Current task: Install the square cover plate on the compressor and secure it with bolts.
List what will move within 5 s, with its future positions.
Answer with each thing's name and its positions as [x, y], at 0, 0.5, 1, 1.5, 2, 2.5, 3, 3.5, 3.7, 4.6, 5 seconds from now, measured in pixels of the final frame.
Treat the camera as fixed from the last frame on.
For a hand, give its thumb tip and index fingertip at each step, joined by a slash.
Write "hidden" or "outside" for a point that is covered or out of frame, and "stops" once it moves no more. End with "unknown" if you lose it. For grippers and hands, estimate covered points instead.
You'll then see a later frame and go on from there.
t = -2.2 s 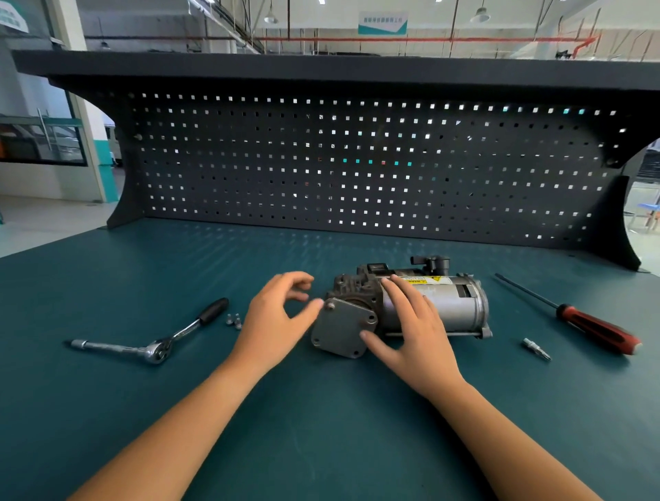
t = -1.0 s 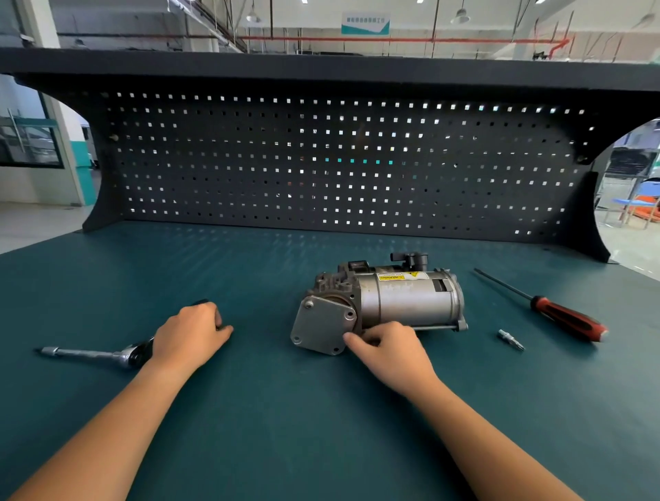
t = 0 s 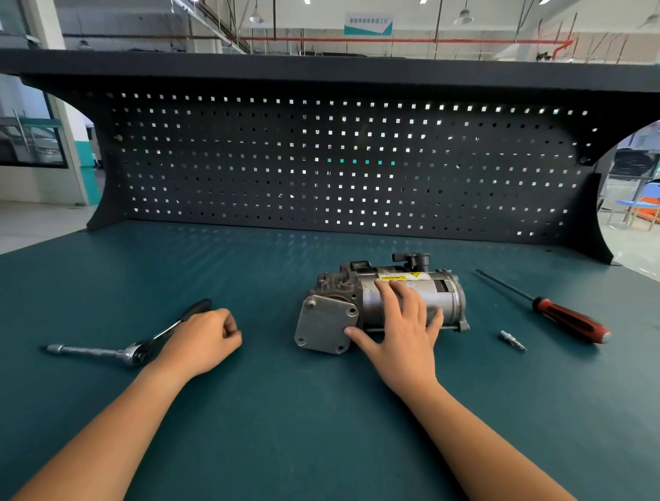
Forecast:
square gray metal cover plate: [326, 324] [326, 324] [325, 324] [329, 322] [330, 319] [332, 318] [333, 317] [335, 316] [337, 315] [299, 335] [299, 333]
small silver bolt: hidden [272, 337] hidden hidden hidden hidden hidden [313, 316] [320, 312] [305, 301] [301, 301]
left hand: [239, 327]/[232, 332] [254, 329]/[268, 332] [286, 331]/[274, 333] [304, 327]/[302, 342] [307, 324]/[309, 344] [308, 319]/[309, 339] [312, 318]/[300, 333] [308, 317]/[308, 314] [315, 314]/[325, 304] [301, 299]/[300, 295] [305, 298]/[303, 295]
right hand: [345, 321]/[377, 274] [346, 321]/[375, 277] [346, 322]/[375, 278] [332, 339]/[373, 274] [340, 342]/[357, 281] [342, 348]/[357, 287] [349, 350]/[360, 298] [347, 348]/[359, 294] [344, 339]/[360, 285] [180, 474]/[201, 430] [225, 414]/[237, 412]

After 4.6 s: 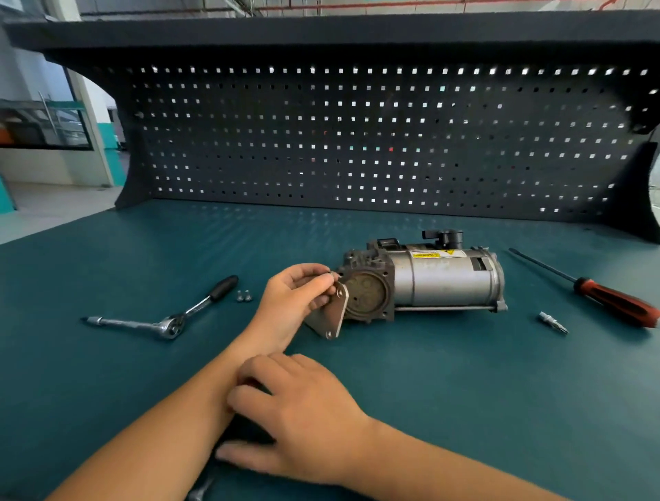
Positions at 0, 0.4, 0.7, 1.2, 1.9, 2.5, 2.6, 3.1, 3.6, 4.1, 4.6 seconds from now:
square gray metal cover plate: [328, 312] [327, 311] [327, 311] [332, 308] [330, 307] [357, 307] [358, 307] [358, 304] [353, 298] [350, 284] [349, 294]
small silver bolt: [199, 492] [199, 492] [238, 436] [284, 370] hidden hidden hidden hidden hidden hidden hidden
small silver bolt: [336, 277] [337, 275] [337, 275] [337, 278] hidden hidden hidden hidden hidden hidden [301, 256]
left hand: [329, 276]/[329, 272] [333, 275]/[332, 272] [333, 276]/[331, 272] [333, 276]/[330, 272] [297, 269]/[296, 270] [331, 295]/[330, 294] [333, 292]/[332, 291] [333, 280]/[319, 291] [332, 279]/[327, 293] [317, 270]/[328, 271] [297, 257]/[304, 254]
right hand: [219, 443]/[236, 402] [261, 387]/[272, 385] [233, 459]/[217, 441] [294, 348]/[281, 337] [350, 302]/[363, 318] [373, 309]/[401, 318] [373, 294]/[406, 291] [361, 291]/[391, 254] [358, 286]/[389, 243] [367, 288]/[377, 302] [362, 291]/[384, 319]

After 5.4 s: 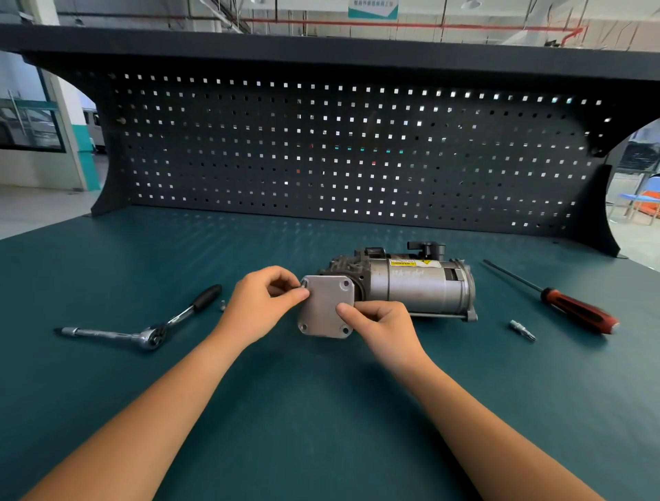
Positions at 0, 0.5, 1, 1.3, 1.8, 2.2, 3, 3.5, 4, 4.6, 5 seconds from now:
small silver bolt: [304, 284] [301, 288] [318, 284] [315, 280] [306, 286] [305, 287] [314, 280] [321, 277] stops
left hand: [305, 290]/[299, 291] [300, 286]/[296, 277] [317, 290]/[318, 284] [316, 285]/[317, 278] [305, 294]/[307, 285] [302, 296]/[307, 283] [310, 284]/[316, 276] [320, 278]/[318, 267] [319, 277]/[316, 271] [322, 278]/[328, 258] [320, 280]/[323, 265]
right hand: [337, 305]/[349, 335] [335, 310]/[347, 335] [348, 309]/[379, 329] [345, 305]/[373, 319] [337, 308]/[346, 318] [337, 316]/[348, 321] [340, 304]/[354, 321] [367, 286]/[385, 266] [348, 298]/[363, 307] [368, 328]/[354, 319] [347, 321]/[345, 313]

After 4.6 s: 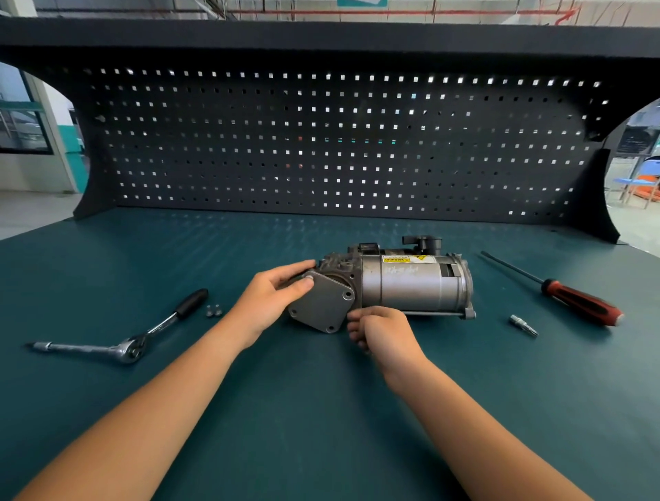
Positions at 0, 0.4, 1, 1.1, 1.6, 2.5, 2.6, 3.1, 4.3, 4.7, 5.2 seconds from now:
small silver bolt: hidden hidden hidden hidden hidden [354, 317] [357, 309] [349, 304] [348, 294] stops
left hand: [312, 278]/[317, 258] [309, 281]/[312, 265] [310, 275]/[312, 262] [312, 277]/[312, 262] [307, 279]/[311, 263] [325, 284]/[330, 254] [332, 288]/[338, 263] [331, 292]/[334, 274] [315, 286]/[307, 255] [305, 277]/[298, 294] [306, 276]/[310, 290]
right hand: [361, 330]/[346, 322] [339, 324]/[337, 315] [339, 313]/[338, 332] [338, 318]/[341, 336] [347, 303]/[361, 333] [354, 316]/[354, 319] [357, 306]/[355, 314] [347, 310]/[347, 304] [346, 293]/[350, 328] [345, 296]/[340, 333] [344, 293]/[343, 329]

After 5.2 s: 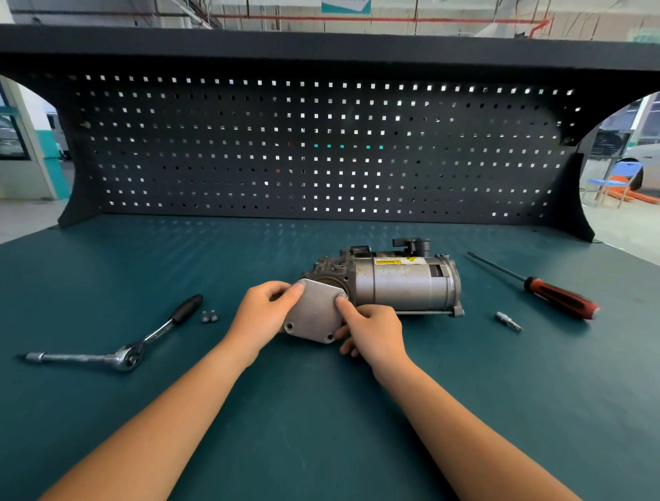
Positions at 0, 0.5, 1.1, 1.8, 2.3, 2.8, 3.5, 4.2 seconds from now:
square gray metal cover plate: [315, 311] [310, 303] [330, 312] [325, 314] [324, 305] [312, 310] [311, 308] [325, 302]
small silver bolt: [339, 295] [341, 289] [349, 298] [345, 305] [343, 290] [321, 300] [320, 297] [346, 284]
small silver bolt: [302, 283] [303, 274] [307, 301] [301, 301] [300, 286] [296, 282] [295, 281] [303, 283]
left hand: [301, 280]/[305, 293] [301, 273]/[306, 280] [309, 302]/[313, 299] [302, 305]/[303, 301] [299, 291]/[302, 284] [292, 287]/[302, 277] [289, 286]/[300, 274] [302, 285]/[304, 278]
right hand: [338, 295]/[339, 330] [336, 290]/[336, 311] [348, 302]/[348, 291] [343, 309]/[347, 310] [343, 292]/[343, 286] [317, 302]/[322, 300] [317, 294]/[322, 291] [344, 286]/[355, 291]

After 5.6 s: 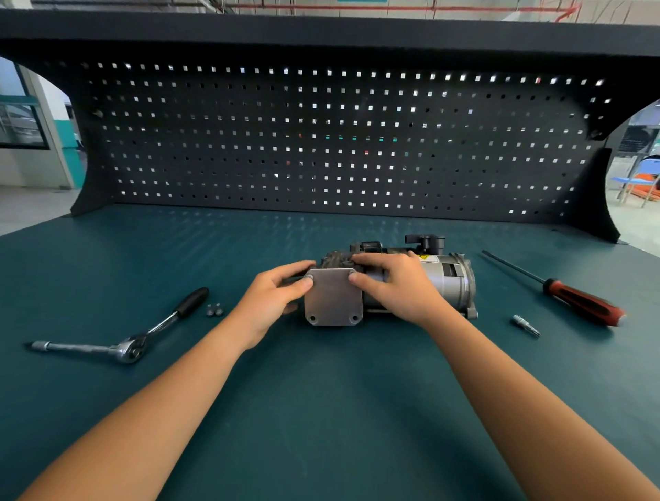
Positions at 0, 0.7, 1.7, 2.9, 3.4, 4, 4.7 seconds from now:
black-handled ratchet wrench with extension: [131, 348] [131, 348] [131, 348] [131, 348] [115, 328] [203, 343] [232, 389]
left hand: [311, 279]/[317, 262] [311, 280]/[316, 260] [314, 275]/[316, 260] [244, 263]/[244, 253] [163, 278]/[155, 280] [164, 220]/[164, 254] [160, 284]/[153, 321]
right hand: [350, 269]/[350, 251] [346, 283]/[351, 250] [347, 284]/[357, 265] [337, 298]/[364, 243] [370, 283]/[389, 247] [288, 293]/[265, 298] [294, 290]/[281, 290]

